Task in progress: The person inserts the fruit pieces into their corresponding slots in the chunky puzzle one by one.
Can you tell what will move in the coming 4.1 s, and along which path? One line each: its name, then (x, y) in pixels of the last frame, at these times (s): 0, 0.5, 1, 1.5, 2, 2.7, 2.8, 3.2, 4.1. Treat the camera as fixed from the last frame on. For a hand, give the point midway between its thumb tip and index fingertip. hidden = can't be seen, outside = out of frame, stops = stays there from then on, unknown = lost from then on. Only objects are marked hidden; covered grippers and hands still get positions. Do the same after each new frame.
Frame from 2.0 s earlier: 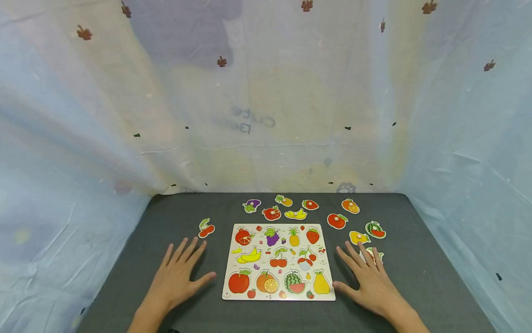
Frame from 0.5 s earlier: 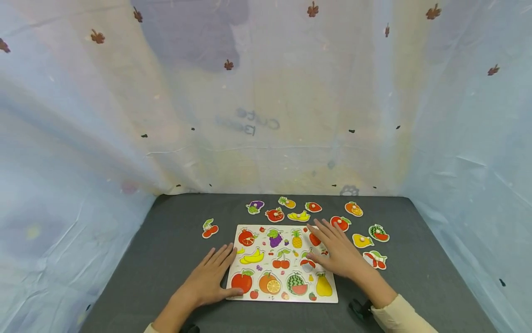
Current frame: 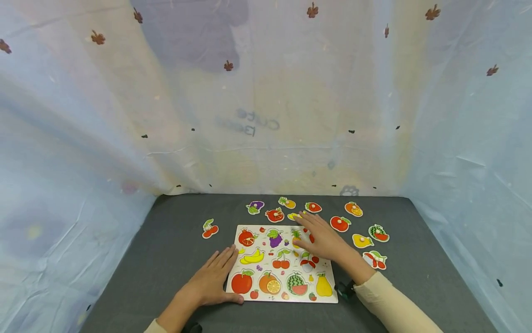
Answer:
red pomegranate puzzle piece: (275, 215) (275, 215) (275, 215) (274, 216) (274, 216) (272, 215) (271, 216) (264, 221) (251, 232)
right hand: (291, 231) (281, 222) (275, 217) (271, 216) (271, 216) (268, 217) (267, 217) (261, 223) (247, 234)

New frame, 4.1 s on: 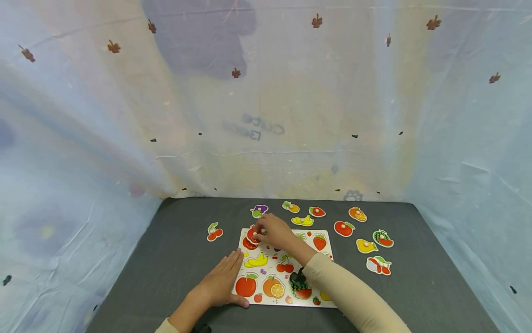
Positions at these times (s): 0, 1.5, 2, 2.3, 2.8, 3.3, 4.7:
right hand: (252, 237) (246, 244) (247, 243) (247, 231) (253, 215) (254, 212) (257, 215)

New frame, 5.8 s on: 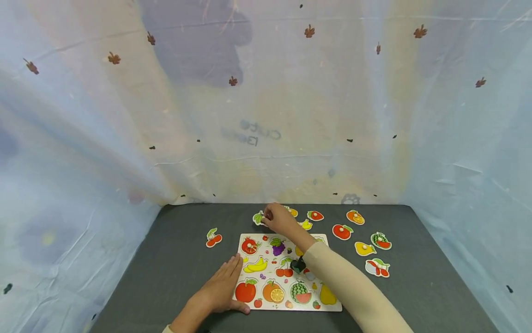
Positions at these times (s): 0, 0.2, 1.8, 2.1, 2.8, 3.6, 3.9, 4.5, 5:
purple grape puzzle piece: (263, 219) (264, 220) (276, 245) stops
right hand: (259, 221) (261, 223) (274, 245) (274, 247) (274, 248) (274, 245) (277, 235) (281, 222) (284, 212)

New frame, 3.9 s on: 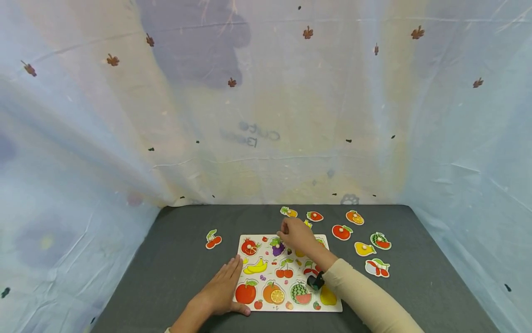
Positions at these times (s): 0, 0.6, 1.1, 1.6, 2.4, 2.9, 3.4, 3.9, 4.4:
yellow pineapple puzzle piece: (289, 213) (289, 213) (288, 213) (288, 212) (290, 213) (292, 210) (292, 214) (293, 221) (295, 230)
right hand: (277, 236) (281, 222) (284, 212) (285, 213) (287, 213) (289, 212) (289, 217) (289, 224) (291, 233)

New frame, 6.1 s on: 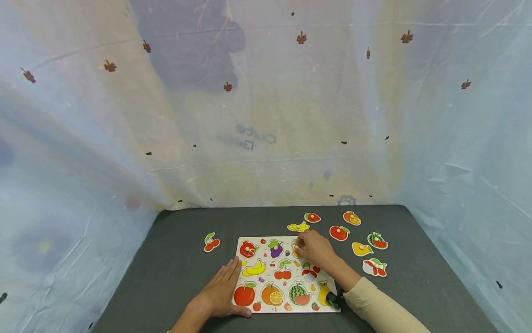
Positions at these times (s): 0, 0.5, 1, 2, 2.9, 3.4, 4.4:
right hand: (294, 251) (294, 252) (293, 252) (301, 236) (307, 219) stops

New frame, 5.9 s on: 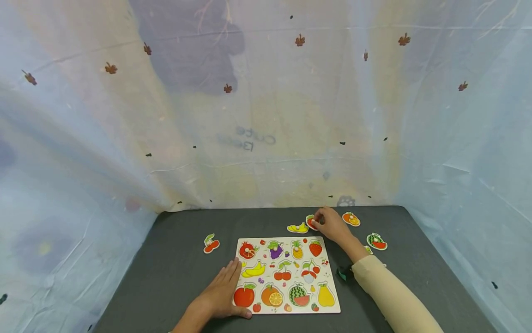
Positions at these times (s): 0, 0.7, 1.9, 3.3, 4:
red strawberry puzzle piece: (313, 223) (315, 231) (315, 244) (315, 248) (315, 249)
right hand: (310, 224) (312, 232) (314, 245) (314, 250) (313, 246)

